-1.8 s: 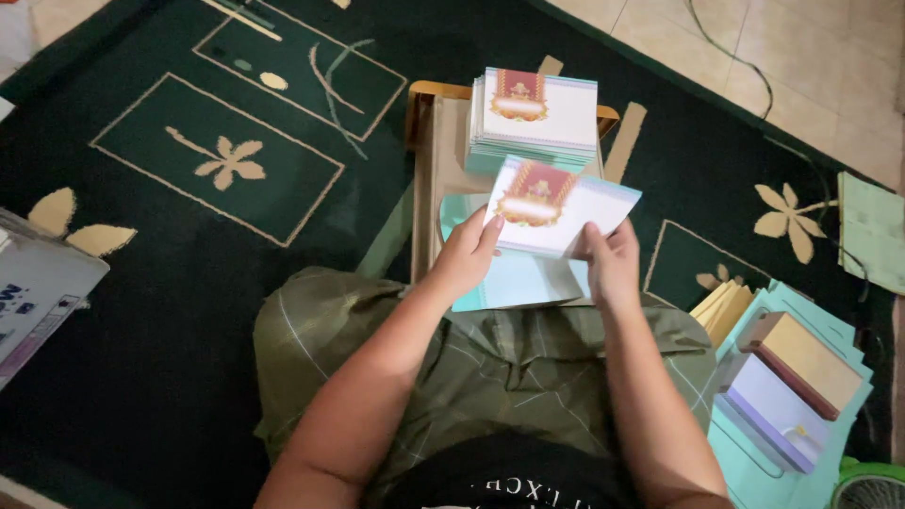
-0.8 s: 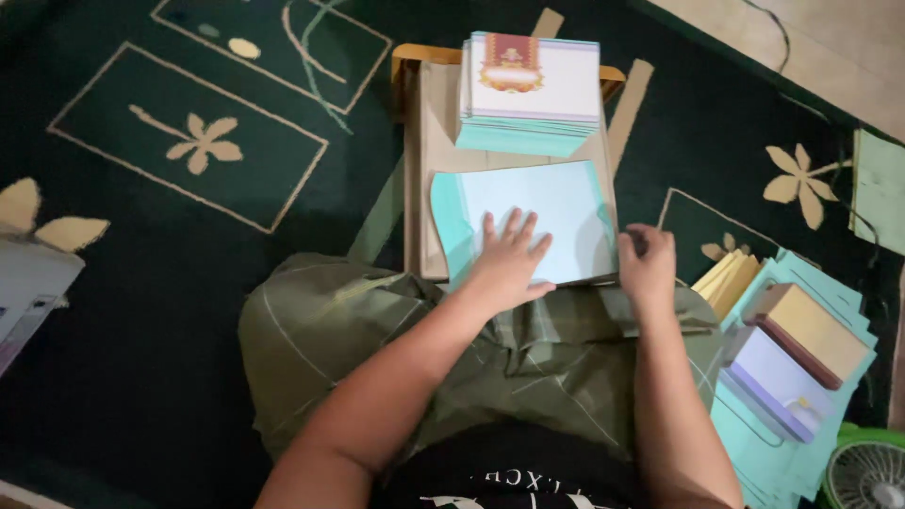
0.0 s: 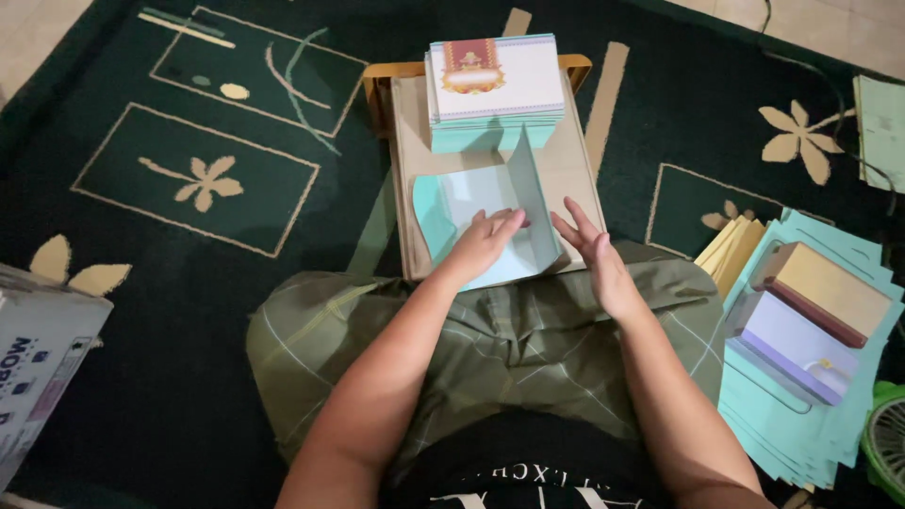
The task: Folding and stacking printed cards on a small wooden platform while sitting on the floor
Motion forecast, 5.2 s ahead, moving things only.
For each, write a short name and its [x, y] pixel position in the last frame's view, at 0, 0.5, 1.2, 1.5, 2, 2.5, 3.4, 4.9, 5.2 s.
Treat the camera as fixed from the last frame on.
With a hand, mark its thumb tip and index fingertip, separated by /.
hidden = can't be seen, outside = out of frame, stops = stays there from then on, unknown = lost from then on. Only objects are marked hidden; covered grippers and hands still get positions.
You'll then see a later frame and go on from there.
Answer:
printed invitation card: [495, 219] [478, 225] [470, 228] [473, 230] [477, 228] [481, 227] [478, 235] [462, 238] [460, 238]
pile of unfolded turquoise cards: [502, 222] [484, 229] [529, 218] stops
left hand: [528, 210]/[533, 227] [531, 212]/[525, 229] [488, 238]/[487, 199] [487, 227]/[479, 197] [489, 227]/[477, 193] [504, 260]/[517, 212] [488, 271]/[531, 216] [457, 225]/[447, 193] [456, 226]/[447, 191]
right hand: [607, 233]/[569, 201] [592, 239]/[548, 207] [519, 252]/[504, 220] [492, 208]/[493, 172] [504, 217]/[493, 183] [546, 235]/[542, 200] [570, 221]/[560, 198] [481, 204]/[458, 171] [507, 258]/[488, 226]

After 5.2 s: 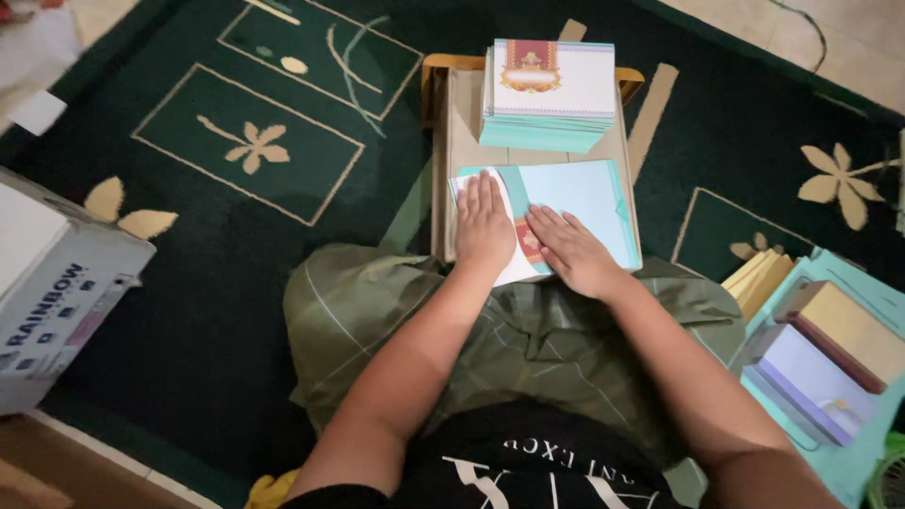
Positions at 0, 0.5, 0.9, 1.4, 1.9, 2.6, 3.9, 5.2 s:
printed invitation card: [501, 226] [496, 228] [502, 220] [507, 221] [495, 224] [499, 227] [563, 74] [555, 83]
left hand: [497, 215]/[492, 181] [497, 219]/[492, 183] [503, 215]/[511, 190] [533, 222]/[539, 222] [510, 209]/[495, 179] [522, 304]/[510, 221] [534, 116]/[507, 82] [581, 257]/[574, 244]
right hand: [543, 252]/[528, 218] [534, 255]/[531, 218] [542, 243]/[547, 196] [573, 216]/[561, 210] [533, 238]/[520, 213] [544, 252]/[532, 215] [607, 81]/[608, 74] [628, 243]/[626, 218]

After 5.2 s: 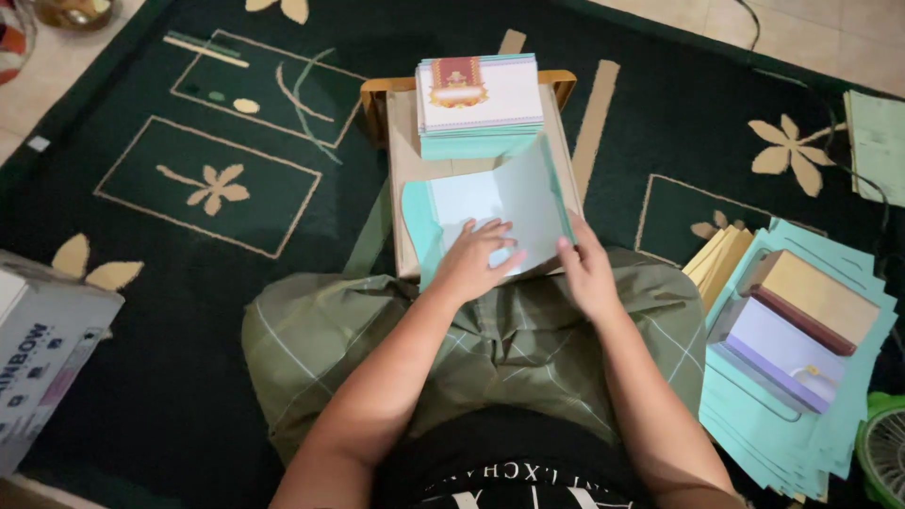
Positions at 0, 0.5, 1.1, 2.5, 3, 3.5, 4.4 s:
printed invitation card: [491, 219] [454, 221] [457, 224] [468, 229] [474, 206] [449, 240] [448, 244]
pile of unfolded turquoise cards: [495, 226] [467, 226] [520, 219] stops
left hand: [523, 257]/[518, 244] [507, 214]/[505, 228] [472, 230]/[441, 163] [478, 269]/[514, 215] [431, 190]/[428, 192] [450, 226]/[457, 212] [450, 224]/[455, 210]
right hand: [560, 237]/[558, 213] [511, 269]/[506, 225] [528, 253]/[519, 221] [556, 184]/[546, 167] [561, 181]/[535, 183] [482, 243]/[485, 229] [504, 272]/[483, 246]

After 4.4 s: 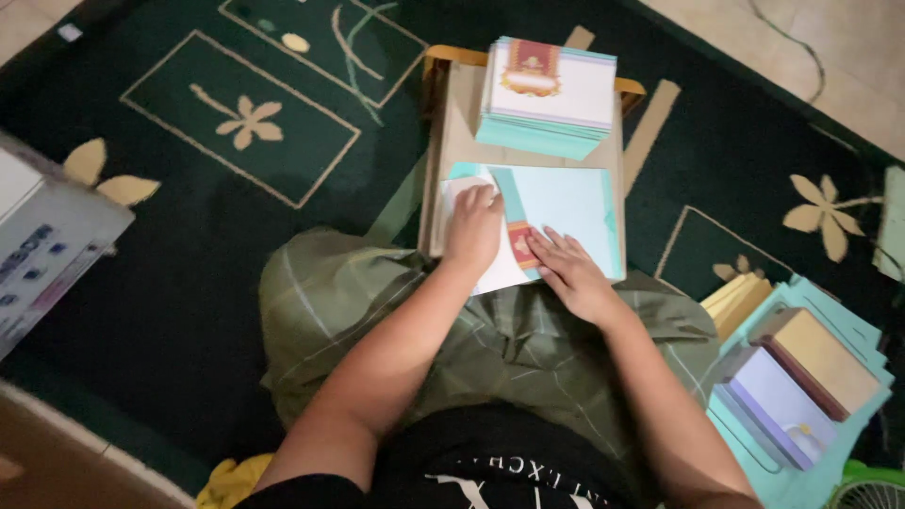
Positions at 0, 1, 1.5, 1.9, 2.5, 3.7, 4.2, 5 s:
printed invitation card: [493, 232] [491, 229] [495, 230] [490, 228] [569, 193] [553, 83] stops
printed invitation card: hidden [574, 211] [574, 211] [574, 211] [574, 211] [537, 218] [515, 217] [503, 218]
pile of unfolded turquoise cards: [552, 223] [552, 223] [552, 223] [552, 223] [552, 223] [537, 223] [522, 220] [556, 219]
left hand: [494, 211]/[502, 198] [511, 215]/[499, 182] [501, 214]/[494, 179] [499, 289]/[500, 238] [510, 203]/[513, 191] [558, 281]/[552, 229] [542, 202]/[543, 206] [508, 219]/[521, 177]
right hand: [542, 271]/[526, 241] [534, 255]/[528, 223] [519, 229]/[513, 192] [530, 256]/[534, 219] [606, 204]/[610, 197] [621, 251]/[627, 235] [552, 268]/[558, 229] [549, 261]/[546, 226]

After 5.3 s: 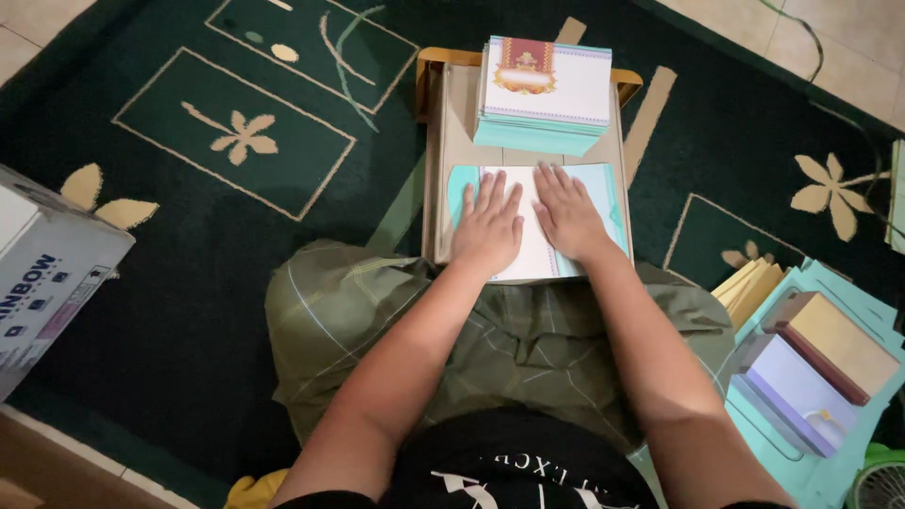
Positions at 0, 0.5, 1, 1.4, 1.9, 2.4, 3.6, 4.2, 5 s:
printed invitation card: [509, 222] [506, 222] [507, 222] [507, 221] [553, 200] [498, 219] [493, 224] [505, 222] [494, 223]
left hand: [522, 221]/[519, 187] [521, 217]/[517, 184] [520, 210]/[517, 182] [513, 214]/[515, 179] [518, 206]/[521, 198] [497, 217]/[484, 162] [506, 219]/[520, 201] [509, 229]/[532, 228] [506, 218]/[500, 184]
right hand: [535, 207]/[535, 173] [553, 246]/[542, 211] [549, 266]/[560, 230] [545, 250]/[571, 224] [609, 229]/[652, 196] [547, 238]/[553, 214] [558, 230]/[549, 213] [572, 223]/[556, 217] [518, 202]/[514, 170]

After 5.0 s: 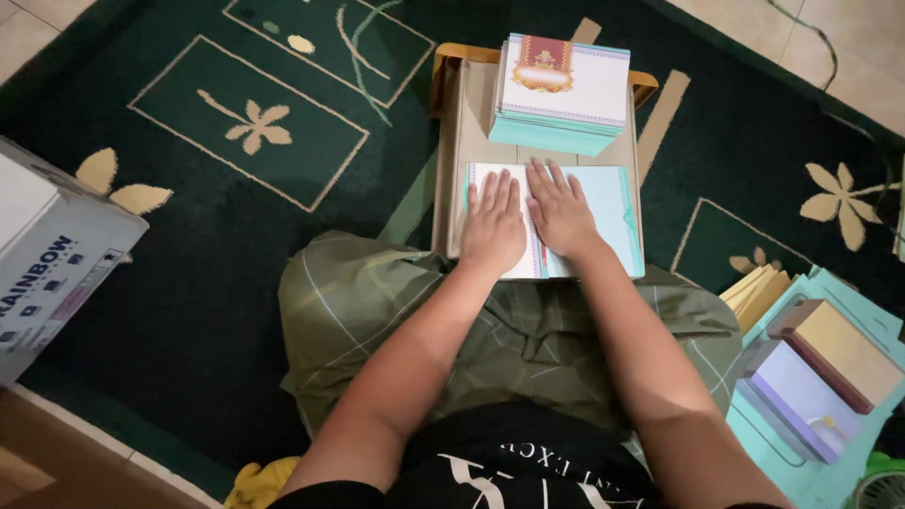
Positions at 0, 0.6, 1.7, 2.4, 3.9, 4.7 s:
printed invitation card: [506, 221] [503, 217] [586, 169] [571, 77] stops
printed invitation card: [597, 215] [597, 215] [597, 215] [550, 213] [533, 213] [525, 218]
pile of unfolded turquoise cards: [577, 221] [577, 221] [577, 221] [577, 221] [538, 217] [597, 216]
left hand: [520, 215]/[515, 181] [520, 298]/[517, 224] [505, 189]/[491, 162] [570, 275]/[567, 225] [572, 212]/[568, 211] [536, 216]/[537, 189]
right hand: [532, 200]/[529, 168] [548, 245]/[540, 216] [638, 174]/[644, 162] [641, 91]/[670, 70] [569, 265]/[589, 222] [548, 207]/[551, 173]

